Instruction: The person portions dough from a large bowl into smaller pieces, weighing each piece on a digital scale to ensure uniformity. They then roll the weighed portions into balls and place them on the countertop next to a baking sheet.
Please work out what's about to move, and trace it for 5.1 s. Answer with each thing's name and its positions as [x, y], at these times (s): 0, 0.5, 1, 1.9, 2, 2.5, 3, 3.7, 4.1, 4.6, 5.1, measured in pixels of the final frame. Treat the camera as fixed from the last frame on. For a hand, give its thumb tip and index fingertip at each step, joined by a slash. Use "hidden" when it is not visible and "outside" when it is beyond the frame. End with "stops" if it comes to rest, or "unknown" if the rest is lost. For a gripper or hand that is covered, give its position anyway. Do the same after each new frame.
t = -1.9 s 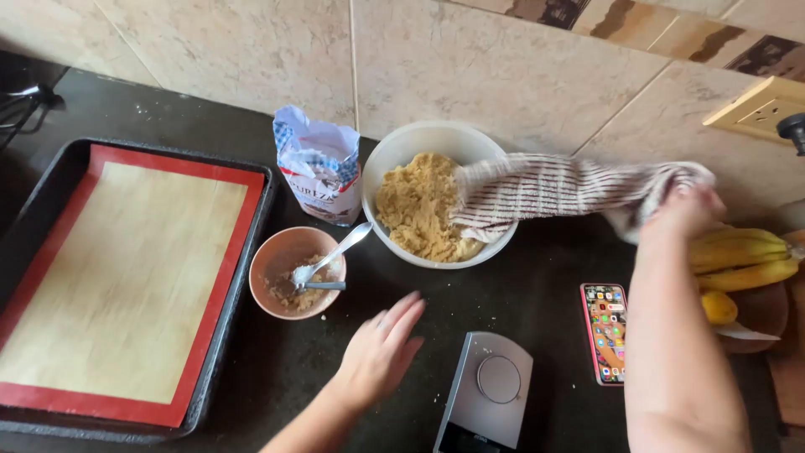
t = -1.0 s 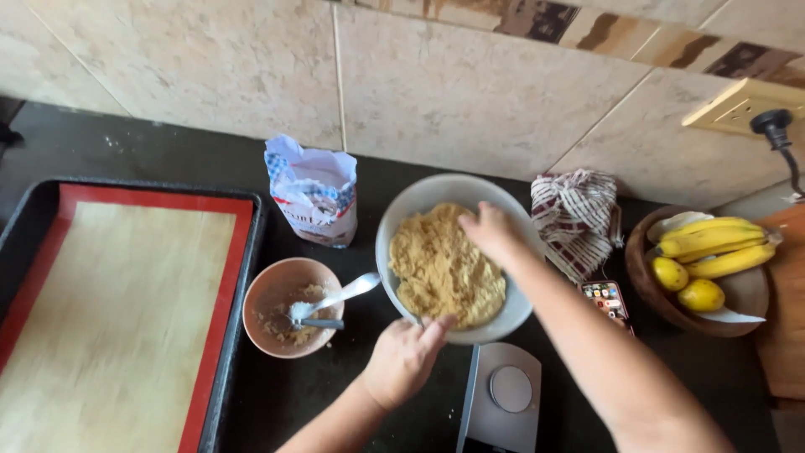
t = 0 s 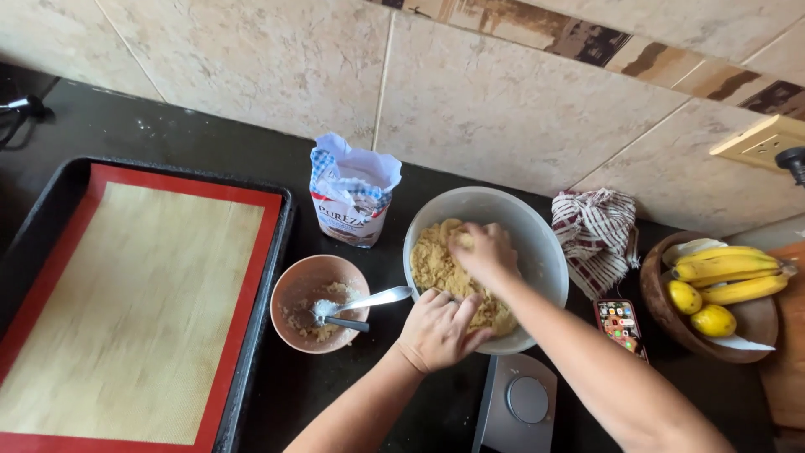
crumbly mass of dough: [458, 274] [461, 280] [462, 282] [495, 266] [496, 269] [489, 295] [476, 285] stops
fist-sized lump of dough: hidden hidden hidden hidden hidden [484, 361] [425, 433] [421, 411] [424, 417] [436, 422] [439, 434]
small dough portion: hidden hidden hidden hidden hidden hidden hidden hidden hidden [518, 401] [493, 442]
left hand: [492, 330]/[480, 293] [487, 328]/[470, 316] [478, 331]/[470, 320] [485, 295]/[458, 238] [474, 260]/[484, 225] [500, 291]/[512, 286] [426, 373]/[455, 379] [417, 375]/[422, 376] [439, 452]/[417, 352] outside/[434, 360] [492, 430]/[490, 417]
right hand: [449, 241]/[462, 228] [448, 219]/[450, 229] [426, 258]/[443, 225] [512, 243]/[561, 212] [498, 260]/[546, 230] [580, 300]/[563, 267] [425, 426]/[422, 410] [425, 389]/[424, 385] [421, 402]/[420, 380] [511, 400]/[523, 386] outside/[509, 412]

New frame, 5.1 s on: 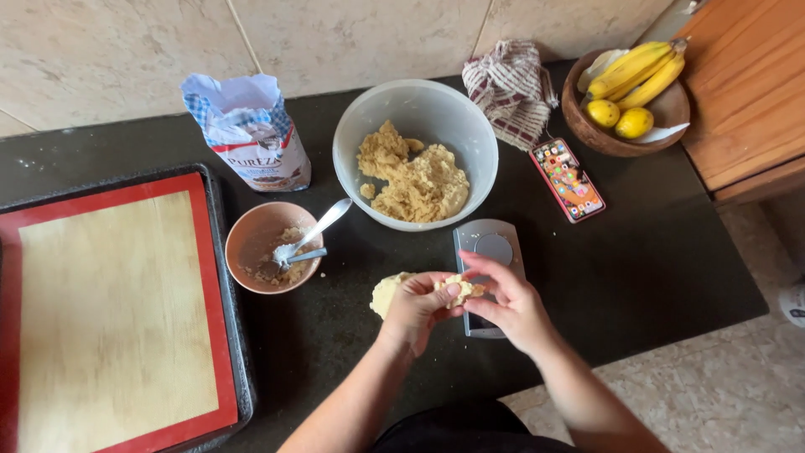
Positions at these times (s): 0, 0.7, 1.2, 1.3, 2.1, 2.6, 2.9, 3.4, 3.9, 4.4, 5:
fist-sized lump of dough: [392, 296] [392, 296] [392, 296] [392, 296] [411, 293] [408, 294] [412, 295] [404, 292] [395, 313] [399, 317] [356, 323]
small dough portion: [463, 291] [501, 253] [496, 253] [496, 253] [496, 253] [496, 253] [496, 253] [493, 254] [499, 255] [499, 255] [415, 267]
left hand: [462, 284]/[460, 277] [446, 281]/[441, 277] [412, 276]/[406, 257] [414, 274]/[404, 252] [427, 304]/[419, 280] [425, 307]/[405, 267] [424, 307]/[404, 266] [420, 308]/[421, 291] [403, 336]/[400, 313] [421, 334]/[410, 285] [356, 302]/[349, 288]
right hand: [460, 307]/[465, 261] [488, 260]/[492, 242] [539, 247]/[545, 230] [536, 247]/[541, 230] [511, 256]/[513, 238] [427, 300]/[417, 285] [442, 279]/[444, 275] [499, 260]/[493, 247] [554, 241]/[540, 257] [436, 279]/[454, 255] [413, 271]/[407, 259]

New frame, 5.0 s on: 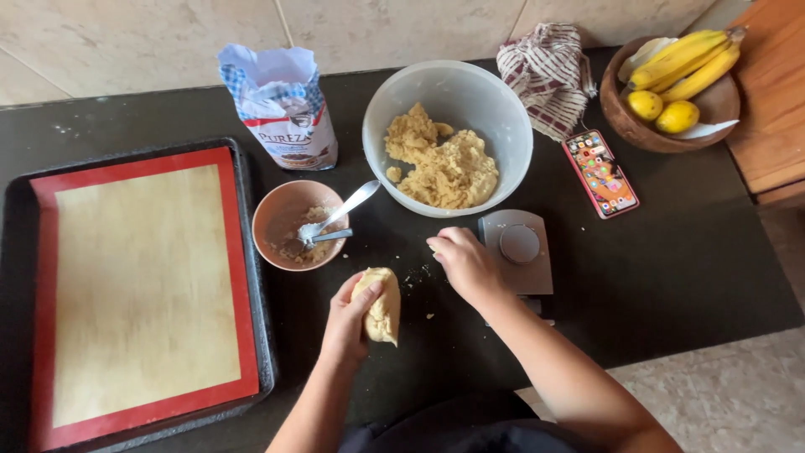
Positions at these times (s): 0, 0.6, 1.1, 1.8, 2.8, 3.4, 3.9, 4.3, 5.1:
fist-sized lump of dough: [380, 305] [409, 330] [397, 312] [378, 321] [388, 314] [396, 315] [401, 316] [381, 325] [396, 314]
small dough portion: hidden hidden [531, 239] [514, 244] [529, 234] [518, 242] [516, 241] [480, 282] [521, 240]
left hand: [379, 284]/[372, 270] [424, 304]/[423, 291] [415, 330]/[397, 306] [473, 295]/[466, 270] [431, 293]/[432, 290] [414, 325]/[402, 294] [432, 332]/[405, 281] [493, 295]/[479, 272] [411, 335]/[396, 299]
right hand: [437, 256]/[432, 244] [427, 317]/[417, 297] [526, 251]/[527, 231] [512, 252]/[510, 235] [518, 243]/[525, 222] [583, 239]/[585, 221] [520, 253]/[523, 226] [484, 288]/[480, 273] [546, 241]/[556, 216]

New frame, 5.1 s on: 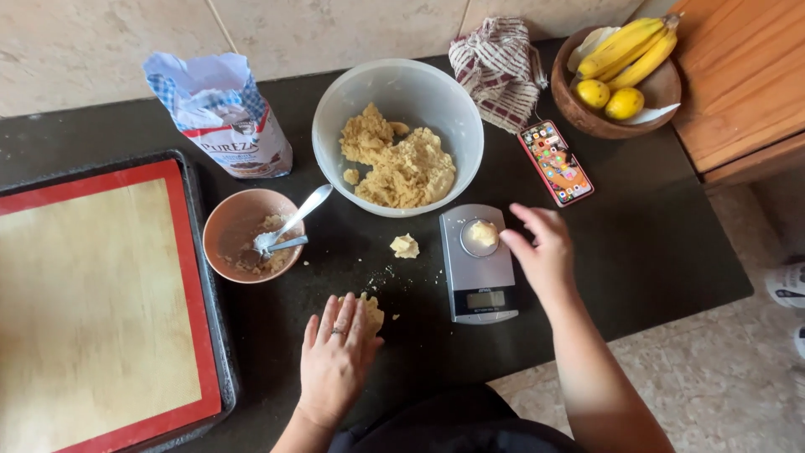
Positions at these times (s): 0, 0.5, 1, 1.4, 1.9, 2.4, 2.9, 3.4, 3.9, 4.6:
fist-sized lump of dough: [361, 318] [357, 297] [367, 274] [342, 316] [340, 331] [366, 337] [388, 338] [376, 333] [379, 333] [387, 343]
small dough portion: [482, 234] [482, 234] [482, 234] [482, 234] [468, 234] [388, 284] stops
small dough portion: hidden hidden hidden hidden hidden hidden [409, 315] [476, 232] stops
left hand: [379, 338]/[361, 302] [373, 306]/[354, 272] [386, 268]/[380, 249] [319, 292]/[346, 282] [317, 312]/[352, 297] [366, 322]/[384, 310] [409, 330]/[403, 309] [398, 347]/[393, 315] [409, 354]/[378, 299] [403, 364]/[389, 326]
right hand: [506, 234]/[514, 208] [498, 246]/[503, 222] [512, 248]/[516, 225] [506, 250]/[507, 227] [471, 242]/[466, 226] [394, 293]/[378, 266] [407, 326]/[403, 314] [481, 243]/[470, 219] [524, 231]/[521, 210] [495, 240]/[493, 217]

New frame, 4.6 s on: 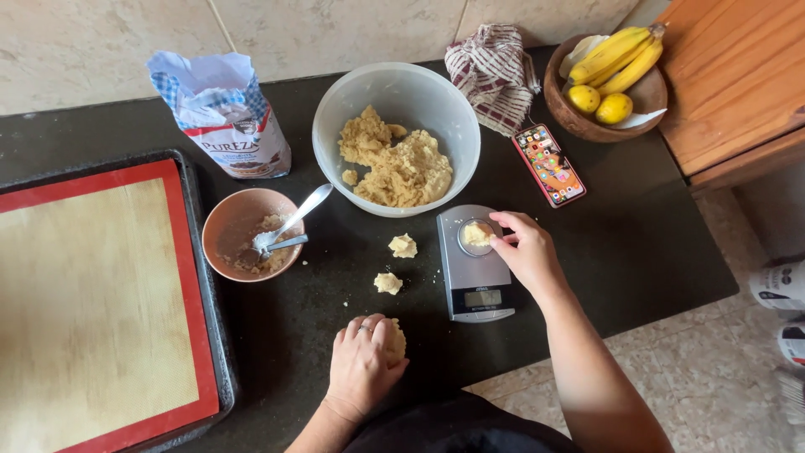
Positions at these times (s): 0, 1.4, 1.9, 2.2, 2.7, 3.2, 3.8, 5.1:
fist-sized lump of dough: [386, 342] [385, 338] [383, 336] [381, 334] [330, 336] [327, 337] [401, 313] [385, 339]
small dough portion: [477, 234] [476, 234] [479, 236] [479, 236] [430, 241] [351, 253] stops
small dough portion: hidden hidden hidden hidden hidden hidden [436, 289] [473, 235]
left hand: [402, 363]/[388, 326] [397, 339]/[391, 323] [411, 364]/[396, 323] [395, 338]/[395, 317] [308, 318]/[330, 301] [320, 314]/[332, 306] [392, 287]/[396, 286] [393, 322]/[383, 307]
right hand: [493, 240]/[490, 217] [478, 242]/[475, 218] [537, 232]/[539, 211] [525, 236]/[525, 218] [434, 245]/[429, 231] [341, 325]/[325, 282] [432, 301]/[437, 282] [487, 243]/[492, 223]

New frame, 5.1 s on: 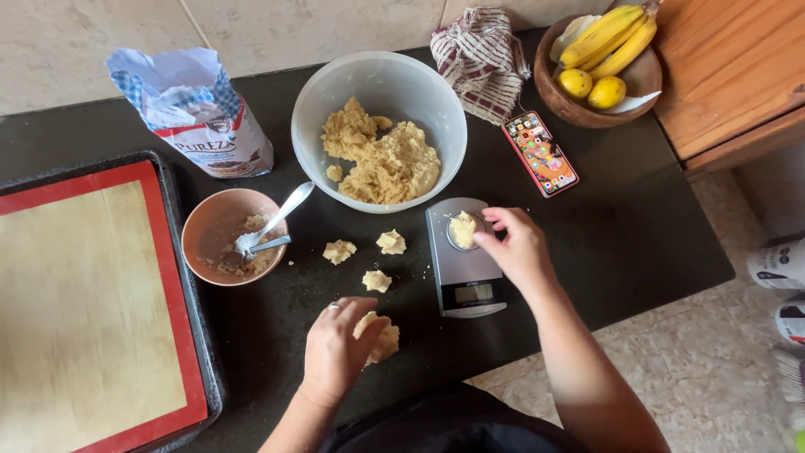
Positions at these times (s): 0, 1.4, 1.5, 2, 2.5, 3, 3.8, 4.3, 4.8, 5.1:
left hand: [384, 320]/[373, 305] [395, 320]/[394, 311] [383, 330]/[390, 318] [405, 317]/[404, 313] [401, 318]/[401, 316] [381, 315]/[379, 314] [383, 322]/[379, 294] [404, 329]/[402, 309] [412, 303]/[407, 269] [427, 282]/[421, 276]
right hand: [480, 236]/[484, 215] [476, 239]/[473, 216] [484, 235]/[484, 211] [420, 321]/[415, 288] [403, 324]/[402, 315] [438, 279]/[441, 264] [387, 335]/[366, 286] [435, 292]/[434, 272] [444, 286]/[447, 258] [423, 316]/[432, 266]

